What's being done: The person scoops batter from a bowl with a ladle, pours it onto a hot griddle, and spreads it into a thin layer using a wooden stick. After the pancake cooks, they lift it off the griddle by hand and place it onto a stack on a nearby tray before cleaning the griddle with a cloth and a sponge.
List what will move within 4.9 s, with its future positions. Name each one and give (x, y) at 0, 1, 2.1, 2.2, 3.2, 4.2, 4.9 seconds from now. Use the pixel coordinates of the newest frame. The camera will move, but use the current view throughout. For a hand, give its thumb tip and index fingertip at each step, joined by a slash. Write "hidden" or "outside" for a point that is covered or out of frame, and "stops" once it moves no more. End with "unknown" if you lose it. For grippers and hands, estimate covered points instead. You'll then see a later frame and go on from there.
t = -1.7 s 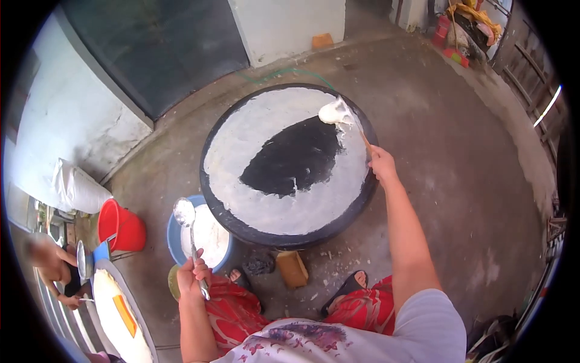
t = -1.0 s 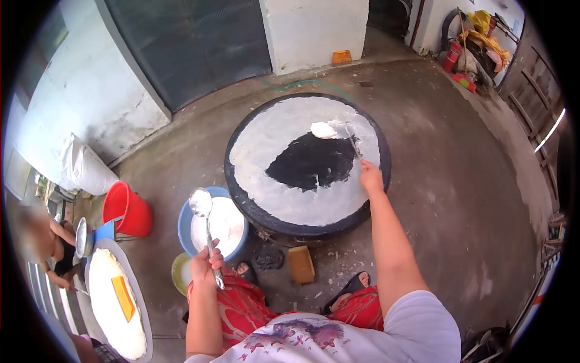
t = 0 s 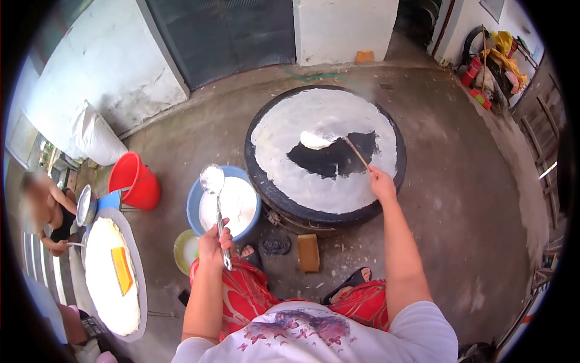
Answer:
metal ladle: (218, 211) (216, 216) (218, 214) (219, 212) (221, 212) (234, 216) (268, 208)
wooden spreading stick: (359, 155) (310, 186) (371, 174) (367, 172) (381, 180) (373, 202) (324, 204)
left hand: (215, 224)/(226, 220) (212, 226)/(223, 223) (214, 225)/(225, 221) (215, 224)/(226, 220) (217, 222)/(229, 219) (224, 235)/(238, 233) (260, 227)/(268, 231)
right hand: (367, 175)/(364, 171) (331, 218)/(329, 201) (375, 206)/(377, 191) (376, 204)/(379, 191) (395, 197)/(392, 191) (374, 226)/(371, 221) (337, 224)/(335, 219)

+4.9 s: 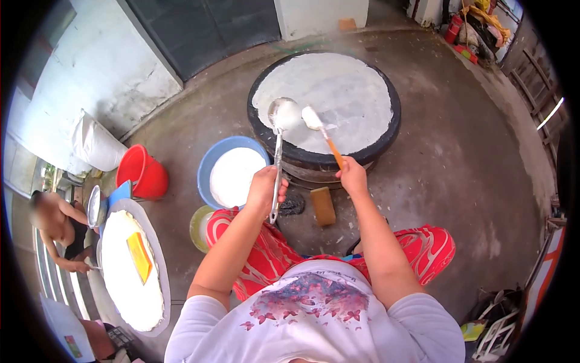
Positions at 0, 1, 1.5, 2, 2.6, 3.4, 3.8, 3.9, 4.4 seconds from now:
metal ladle: (279, 152) (211, 154) (226, 199) (233, 191) stops
wooden spreading stick: (331, 145) (332, 168) (333, 166) (324, 174) (374, 162) (364, 146) (356, 118) (352, 119) (373, 153)
left hand: (275, 168)/(282, 172) (201, 170)/(216, 166) (221, 205)/(231, 205) (201, 227)/(203, 222) (222, 253)/(205, 239) stops
right hand: (347, 162)/(343, 159) (333, 173)/(332, 167) (335, 183)/(335, 174) (332, 194)/(331, 169) (374, 173)/(377, 160) (365, 166)/(368, 151) (360, 134)/(359, 126) (356, 135)/(355, 125) (374, 161)/(373, 154)

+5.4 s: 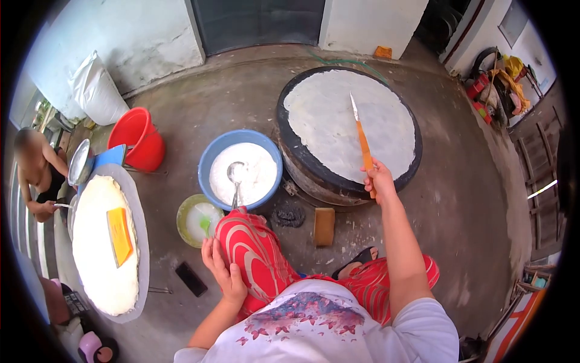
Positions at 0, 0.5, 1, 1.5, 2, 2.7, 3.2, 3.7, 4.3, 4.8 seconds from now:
wooden spreading stick: (363, 143) (357, 114) (346, 102) (348, 123) (353, 141) (380, 142) (383, 142) (388, 180) (350, 183) (370, 194)
right hand: (368, 172)/(368, 158) (361, 133)/(360, 125) (356, 123)/(354, 118) (356, 143)/(356, 135) (360, 159)/(356, 152) (384, 164)/(379, 157) (379, 173)/(382, 164) (397, 204)/(395, 196) (366, 219)/(363, 208) (380, 243)/(380, 230)

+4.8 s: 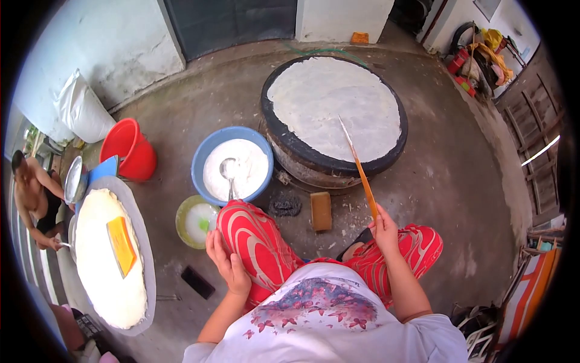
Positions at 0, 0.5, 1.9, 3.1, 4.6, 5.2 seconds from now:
wooden spreading stick: (361, 171) (343, 165) (353, 161) (219, 204) (229, 167) (219, 212)
green plastic brush: (205, 226) (205, 226) (205, 226) (204, 232) (182, 231) (201, 227)
right hand: (378, 217)/(377, 205) (362, 202)/(360, 190) (374, 202)/(371, 192) (236, 198)/(232, 195) (260, 184)/(258, 178) (241, 209)/(240, 201)

